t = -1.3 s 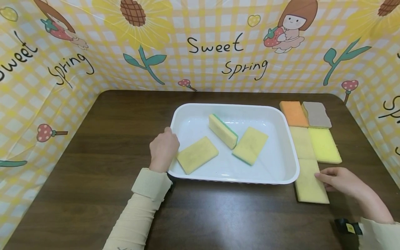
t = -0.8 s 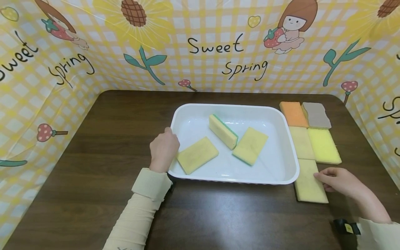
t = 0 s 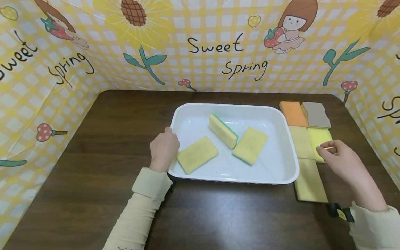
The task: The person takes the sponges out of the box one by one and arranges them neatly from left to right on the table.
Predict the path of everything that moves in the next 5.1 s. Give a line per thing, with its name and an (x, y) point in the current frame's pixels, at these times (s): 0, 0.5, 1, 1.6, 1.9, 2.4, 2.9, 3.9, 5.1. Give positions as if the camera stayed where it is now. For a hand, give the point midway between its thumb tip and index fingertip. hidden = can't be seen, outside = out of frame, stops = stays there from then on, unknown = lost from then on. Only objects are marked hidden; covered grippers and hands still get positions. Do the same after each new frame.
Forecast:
right hand: (311, 147) (287, 129) (259, 124) (232, 124) (225, 123) (217, 125) (215, 128) (216, 126) (218, 123)

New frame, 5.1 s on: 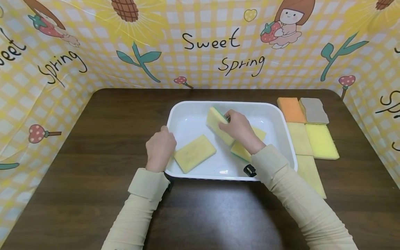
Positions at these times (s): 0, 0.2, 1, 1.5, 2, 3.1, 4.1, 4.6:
yellow sponge with green backing: (221, 126) (220, 125) (221, 118) (225, 114) (229, 113) (239, 110) (256, 111) (267, 112)
right hand: (215, 121) (215, 121) (220, 113) (224, 111) (228, 109) (240, 105) (258, 106) (269, 108)

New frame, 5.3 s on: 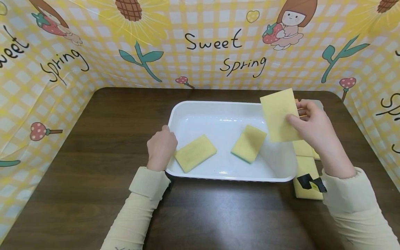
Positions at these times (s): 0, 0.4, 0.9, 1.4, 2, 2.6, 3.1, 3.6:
yellow sponge with green backing: (281, 115) (290, 118) (303, 123) (312, 127) (321, 134) (329, 143) (333, 149) (340, 155)
right hand: (282, 110) (291, 113) (305, 118) (315, 122) (324, 129) (332, 138) (336, 144) (342, 151)

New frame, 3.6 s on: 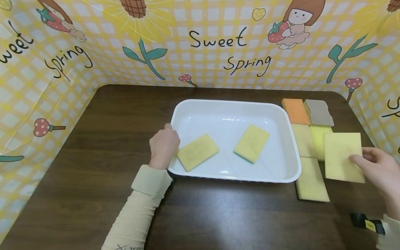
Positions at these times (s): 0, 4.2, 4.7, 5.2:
yellow sponge with green backing: (344, 157) hidden hidden (338, 182)

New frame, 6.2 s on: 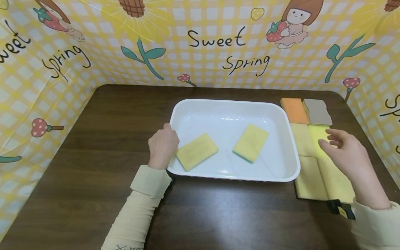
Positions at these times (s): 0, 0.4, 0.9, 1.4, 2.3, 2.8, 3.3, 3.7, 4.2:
right hand: (314, 134) (289, 130) (270, 133) (260, 136) (252, 141) (249, 144) (251, 149) (250, 152) (249, 154)

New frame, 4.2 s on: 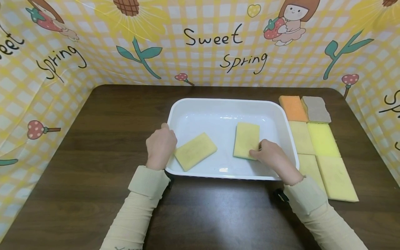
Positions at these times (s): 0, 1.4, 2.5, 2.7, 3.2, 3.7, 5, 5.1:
yellow sponge with green backing: (247, 141) (241, 135) (241, 130) (242, 128) (249, 122) (261, 117) (285, 112) (287, 112)
right hand: (248, 152) (246, 142) (248, 137) (250, 136) (256, 131) (267, 126) (290, 123) (291, 123)

